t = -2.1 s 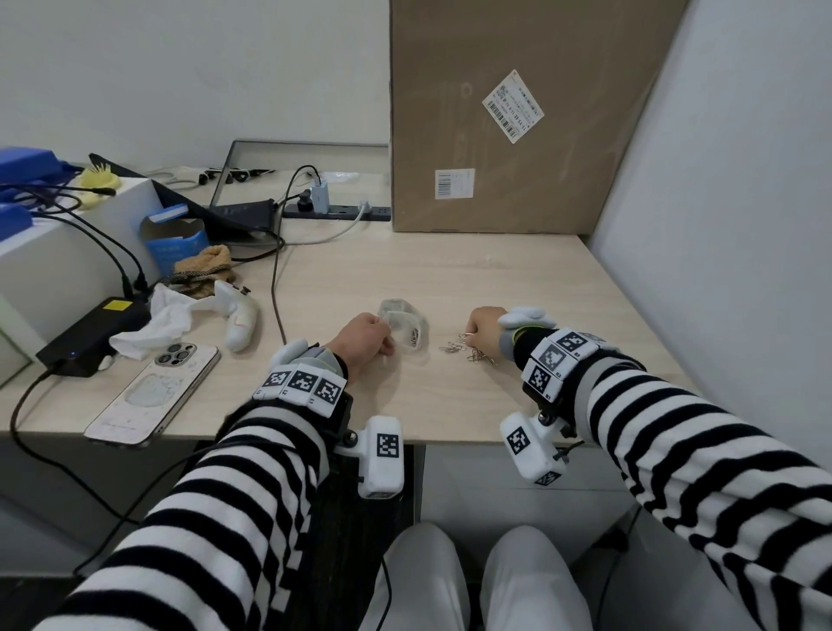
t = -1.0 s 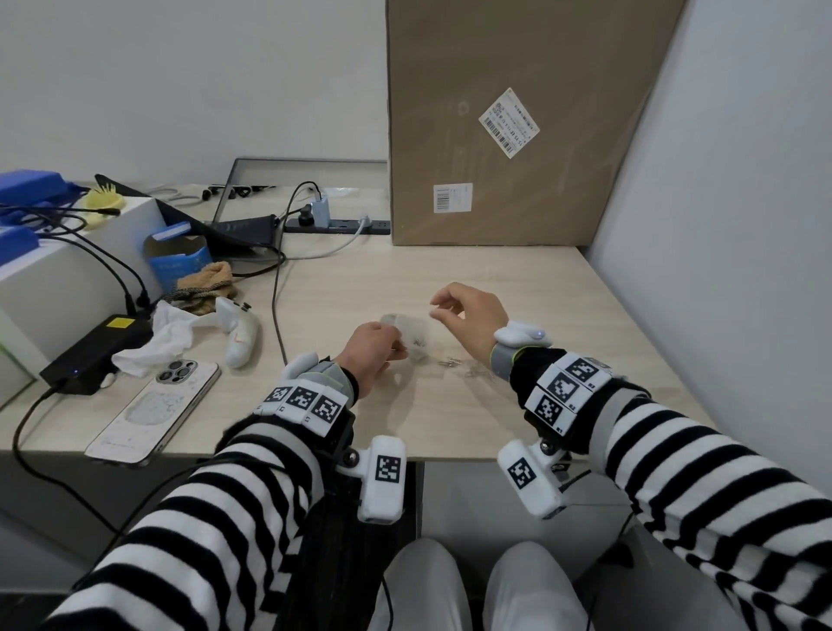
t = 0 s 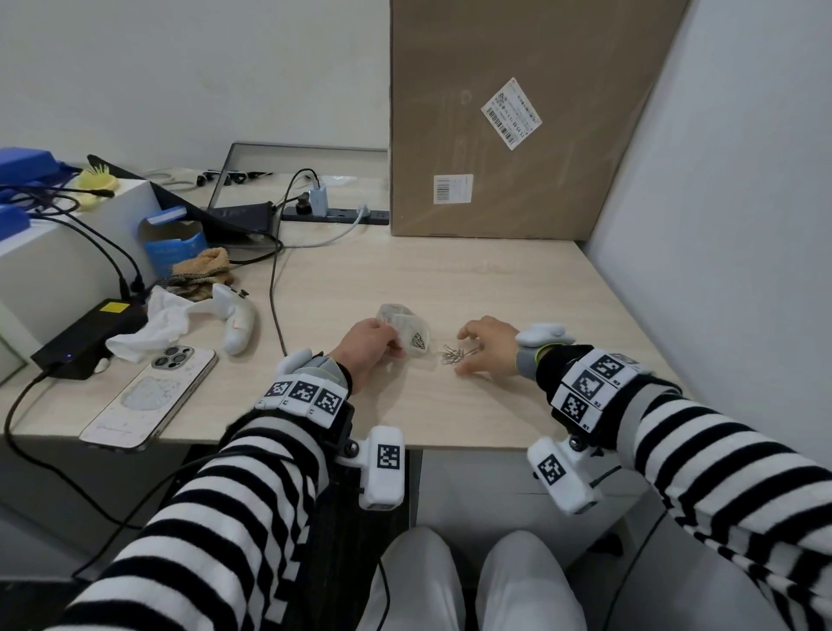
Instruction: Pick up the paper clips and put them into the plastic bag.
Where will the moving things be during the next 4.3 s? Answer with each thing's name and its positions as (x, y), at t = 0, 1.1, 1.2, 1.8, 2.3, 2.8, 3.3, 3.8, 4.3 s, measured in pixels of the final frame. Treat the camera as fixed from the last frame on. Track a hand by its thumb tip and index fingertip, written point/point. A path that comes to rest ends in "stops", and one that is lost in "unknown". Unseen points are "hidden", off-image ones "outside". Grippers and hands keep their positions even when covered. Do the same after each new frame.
bunch of metal paper clips: (464, 351) (454, 313) (438, 301) (415, 327) hidden hidden hidden hidden hidden
bunch of metal paper clips: (449, 355) (449, 355) (449, 355) (449, 353) (450, 351) (446, 353) (466, 353) (462, 356) hidden
right hand: (455, 367)/(461, 341) (456, 315)/(455, 316) (440, 304)/(441, 302) (418, 329)/(418, 321) (455, 346)/(461, 339) (448, 351)/(458, 363) (477, 353)/(467, 348) (471, 352)/(474, 355) (417, 327)/(418, 324)

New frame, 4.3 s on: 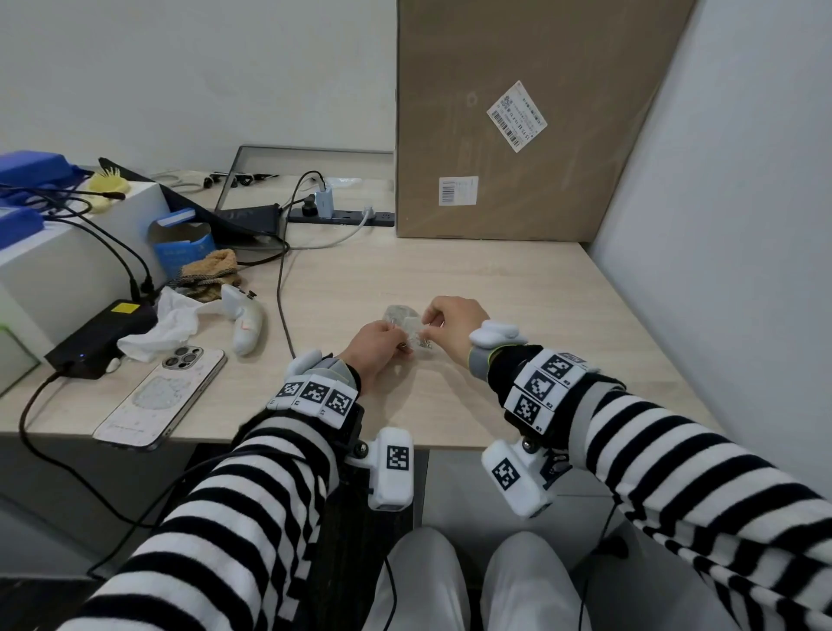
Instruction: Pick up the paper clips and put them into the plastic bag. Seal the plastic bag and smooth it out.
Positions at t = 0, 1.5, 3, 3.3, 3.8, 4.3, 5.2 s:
small clear plastic bag: (407, 327) (420, 338) (504, 355) (484, 330) (474, 321) (476, 333) (462, 337)
left hand: (404, 338)/(409, 344) (409, 305)/(414, 311) (486, 286)/(470, 265) (481, 272)/(481, 276) (469, 274)/(469, 278) (469, 285)/(469, 290) (444, 296)/(444, 298)
right hand: (422, 328)/(424, 326) (433, 323)/(437, 324) (513, 269)/(502, 281) (505, 258)/(494, 273) (489, 260)/(491, 275) (478, 264)/(481, 276) (481, 306)/(487, 298)

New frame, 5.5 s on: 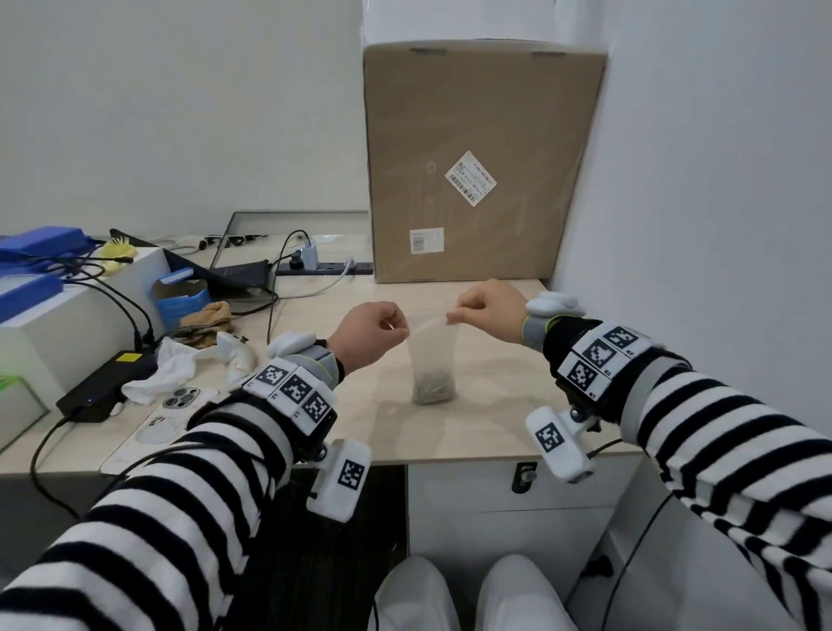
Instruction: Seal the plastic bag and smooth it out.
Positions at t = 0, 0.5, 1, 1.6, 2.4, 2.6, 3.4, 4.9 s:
small clear plastic bag: (433, 363) (438, 367) (442, 362) (431, 362) (434, 363) (433, 363) (432, 361) (484, 315)
left hand: (405, 327)/(405, 331) (424, 323)/(419, 329) (420, 317)/(417, 324) (412, 314)/(410, 316) (421, 322)/(415, 323) (422, 320)/(418, 321) (437, 312)/(434, 314) (488, 340)/(473, 352)
right hand: (446, 313)/(452, 325) (462, 324)/(465, 326) (470, 305)/(469, 310) (461, 318)/(465, 321) (458, 319)/(463, 322) (455, 317)/(459, 323) (442, 313)/(443, 316) (497, 336)/(491, 336)

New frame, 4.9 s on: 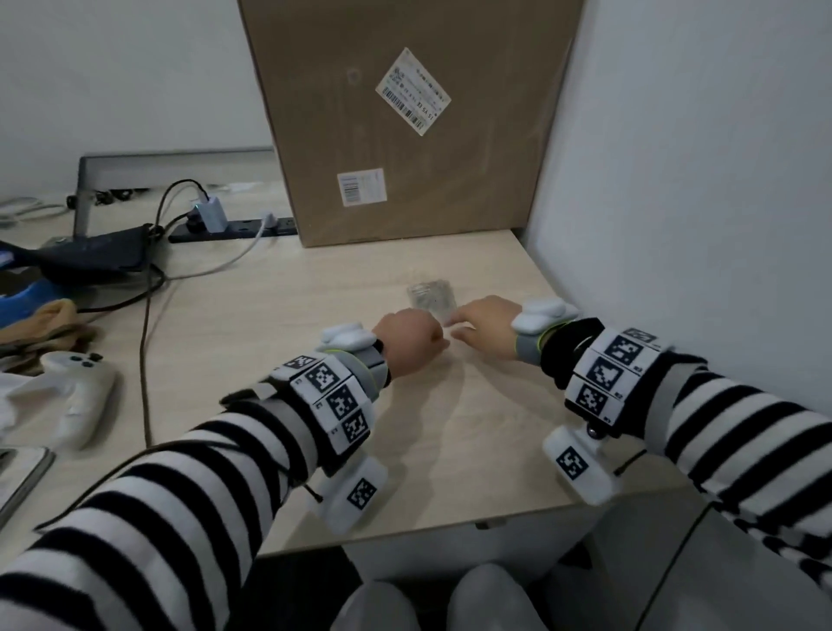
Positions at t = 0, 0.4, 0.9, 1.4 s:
left hand: (441, 336)/(421, 353) (445, 354)/(441, 324) (437, 386)/(434, 355) (433, 385)/(433, 352)
right hand: (453, 330)/(445, 326) (447, 350)/(450, 319) (451, 355)/(450, 324) (451, 387)/(448, 349)

